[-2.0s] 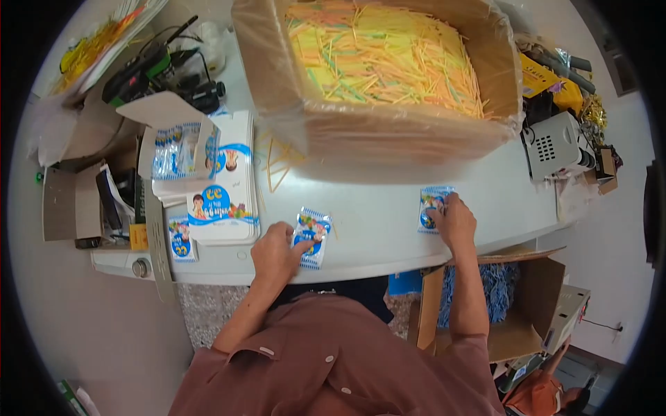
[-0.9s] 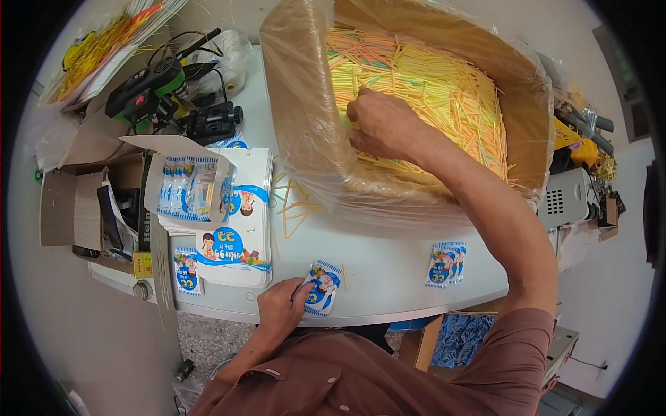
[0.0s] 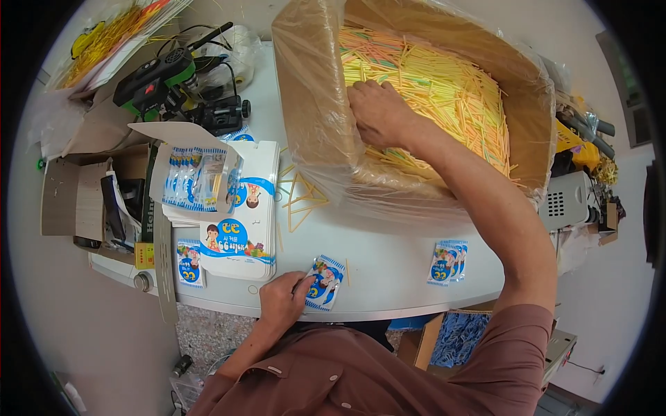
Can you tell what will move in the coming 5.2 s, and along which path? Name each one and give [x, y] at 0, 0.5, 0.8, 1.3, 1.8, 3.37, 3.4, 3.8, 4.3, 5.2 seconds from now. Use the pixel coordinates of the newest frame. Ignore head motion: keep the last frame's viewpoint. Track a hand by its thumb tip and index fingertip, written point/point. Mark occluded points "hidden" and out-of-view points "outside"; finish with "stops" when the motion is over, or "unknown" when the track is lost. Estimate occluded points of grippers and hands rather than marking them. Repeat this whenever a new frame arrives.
blue and white candy packet: [324, 282] [324, 282] [324, 282] [324, 282] [324, 282] [333, 284] [333, 284] [346, 293] [345, 293] [340, 289]
bundle of yellow candy straws: hidden [475, 165] [380, 275] [357, 284] [389, 243] [392, 252] [392, 253] [385, 265] stops
left hand: [310, 280]/[305, 277] [310, 284]/[294, 266] [338, 240]/[348, 215] [364, 244]/[375, 252] [325, 275]/[307, 252] [337, 280]/[340, 282] [336, 281]/[339, 284] [341, 289]/[345, 290] [339, 289]/[343, 286] [335, 287]/[338, 280]
right hand: [352, 117]/[354, 102] [481, 147]/[466, 155] [380, 281]/[370, 285] [352, 275]/[341, 281] [377, 246]/[375, 239] [398, 242]/[396, 235] [399, 244]/[397, 236] [397, 259]/[397, 248] stops

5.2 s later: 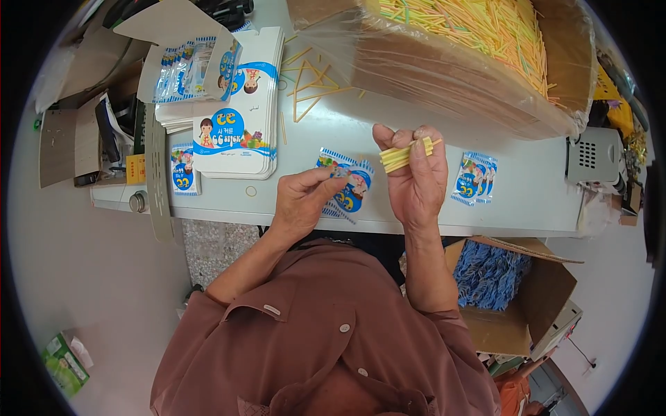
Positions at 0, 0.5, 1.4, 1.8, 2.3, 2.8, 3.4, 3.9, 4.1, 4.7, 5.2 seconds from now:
blue and white candy packet: [351, 189] [361, 201] [356, 203] [355, 195] [352, 178] [370, 189] [470, 179] stops
blue and white candy packet: [330, 161] [330, 161] [330, 161] [330, 161] [330, 161] [330, 161] [330, 161] [344, 173] [333, 166] [322, 163] [375, 128]
bundle of yellow candy straws: [406, 154] [403, 157] [395, 171] [381, 168] [364, 165] [378, 190] hidden hidden hidden hidden hidden
bundle of yellow candy straws: hidden hidden hidden hidden hidden hidden hidden hidden hidden outside [371, 199]
left hand: [344, 185]/[349, 178] [355, 193]/[360, 189] [353, 190]/[360, 186] [355, 184]/[359, 173] [341, 172]/[342, 157] [357, 191]/[365, 174] [324, 191]/[307, 174] [315, 183]/[308, 182] [320, 185]/[310, 181] [311, 178]/[305, 168] [344, 138]/[362, 143]
right hand: [419, 147]/[418, 133] [417, 149]/[413, 136] [403, 168]/[396, 155] [378, 165]/[367, 155] [366, 186]/[361, 158] [384, 196]/[389, 185] [470, 179]/[487, 169] outside [374, 1]/outside outside [374, 183]/[361, 194]

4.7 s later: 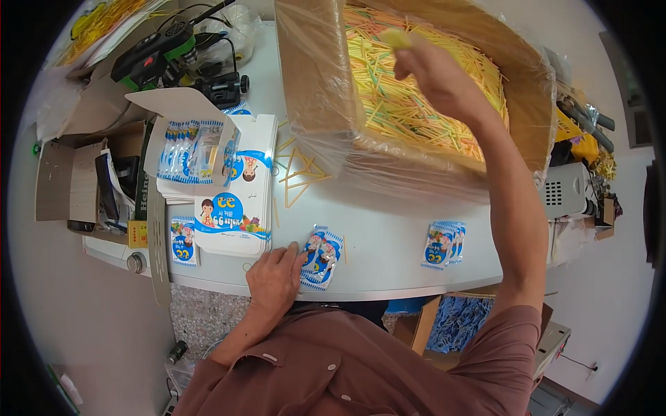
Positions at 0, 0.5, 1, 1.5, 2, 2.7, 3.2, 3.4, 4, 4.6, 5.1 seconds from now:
blue and white candy packet: [319, 256] [358, 236] [333, 217] [349, 246] [343, 253] [347, 266] [345, 262] [343, 257] [358, 258] [428, 255] [427, 254]
blue and white candy packet: hidden [333, 287] [333, 287] [333, 287] [333, 287] [333, 287] [333, 287] [333, 287] [333, 287] [333, 287] [332, 260]
bundle of yellow candy straws: [396, 41] [357, 277] [396, 226] [409, 225] [382, 231] [392, 231] [375, 238] [369, 249] [363, 254] hidden hidden
left hand: [302, 256]/[296, 247] [334, 230]/[348, 232] [314, 211]/[324, 207] [341, 242]/[344, 239] [341, 247]/[343, 243] [342, 258]/[343, 260] [341, 256]/[344, 251] [338, 253]/[340, 243] [345, 266]/[343, 243] [313, 260]/[299, 248] [306, 252]/[298, 250]
right hand: [398, 64]/[403, 67] [359, 265]/[348, 273] [387, 226]/[384, 219] [414, 213]/[404, 212] [395, 218]/[380, 216] [407, 218]/[392, 217] [374, 233]/[361, 227] [360, 250]/[352, 232] [372, 266]/[374, 259] [447, 244]/[455, 242] [365, 95]/[364, 84]

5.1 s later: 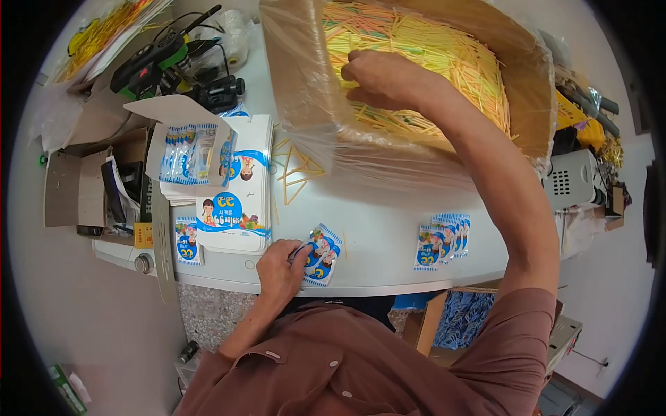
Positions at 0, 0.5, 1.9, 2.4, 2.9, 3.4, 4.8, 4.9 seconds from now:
blue and white candy packet: [319, 254] [295, 239] [320, 227] [312, 230] [333, 242] [332, 251] [321, 246] [305, 237]
bundle of yellow candy straws: hidden [364, 41] [387, 210] [386, 214] [399, 219] [364, 232] [379, 215] [382, 212]
left hand: [306, 249]/[299, 247] [294, 245]/[297, 240] [315, 219]/[324, 215] [307, 221]/[314, 216] [323, 237]/[329, 234] [330, 242]/[333, 235] [317, 235]/[320, 230] [300, 227]/[305, 224]
right hand: [354, 89]/[353, 79] [370, 67]/[373, 66] [380, 213]/[378, 205] [379, 213]/[375, 208] [409, 205]/[400, 200] [380, 213]/[369, 209] [393, 200]/[384, 194] [398, 198]/[388, 192]

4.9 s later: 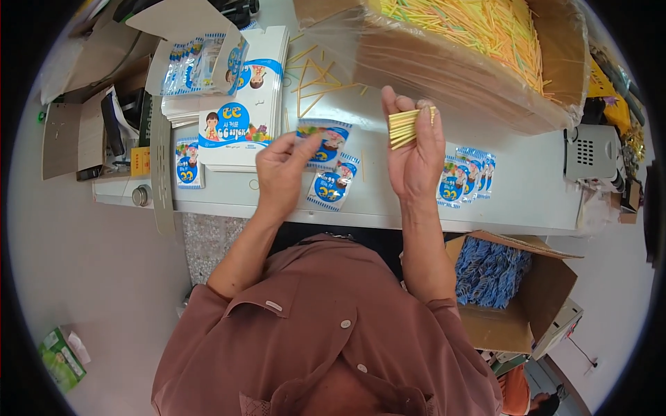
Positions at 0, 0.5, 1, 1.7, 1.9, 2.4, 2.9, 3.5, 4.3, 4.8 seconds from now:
blue and white candy packet: [321, 144] [352, 171] [356, 182] [349, 165] [363, 167] [453, 187] [457, 183] stops
blue and white candy packet: [332, 182] [332, 182] [332, 182] [332, 182] [332, 182] [332, 182] [329, 180] [325, 178] [360, 150] [323, 127]
bundle of yellow candy straws: [410, 126] [417, 131] [388, 145] [360, 149] [363, 163] hidden hidden hidden hidden hidden
left hand: [315, 140]/[321, 138] [338, 172]/[339, 166] [346, 172]/[347, 176] [341, 169]/[342, 151] [351, 177]/[350, 155] [330, 183]/[309, 168] [326, 177]/[312, 170] [323, 175]/[307, 161] [322, 181]/[322, 178] [315, 166]/[319, 160]
right hand: [428, 113]/[418, 105] [435, 120]/[424, 106] [403, 138]/[390, 127] [366, 173]/[368, 148] [372, 177]/[376, 169] [462, 181]/[464, 186] [402, 179]/[408, 175] [371, 178]/[376, 176] [370, 163]/[373, 150] outside

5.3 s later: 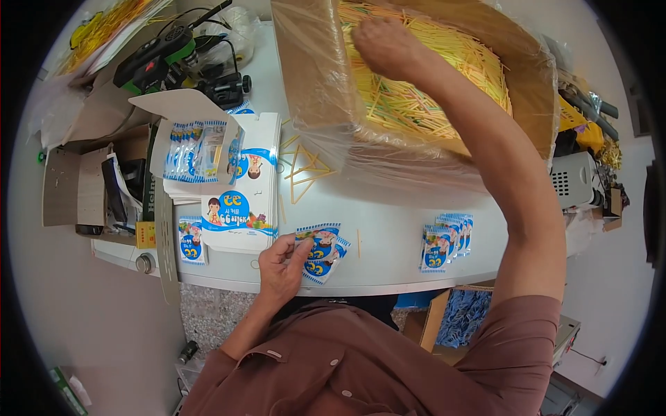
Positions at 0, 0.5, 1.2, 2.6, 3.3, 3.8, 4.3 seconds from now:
blue and white candy packet: [317, 243] [397, 170] [382, 223] [363, 266] [358, 275] [360, 260] [431, 249]
bundle of yellow and orange candy straws: hidden [416, 214] [369, 256] [410, 233] [378, 240] [365, 252] hidden
left hand: [306, 245]/[309, 239] [364, 140]/[376, 134] [369, 204]/[378, 207] [351, 254]/[352, 255] [359, 260]/[362, 252] [359, 268]/[355, 240] [318, 256]/[301, 239]
right hand: [364, 44]/[365, 38] [414, 203]/[400, 212] [373, 237]/[348, 243] [431, 218]/[418, 217] [374, 239]/[361, 230] [376, 263]/[380, 258] [435, 245]/[438, 248]

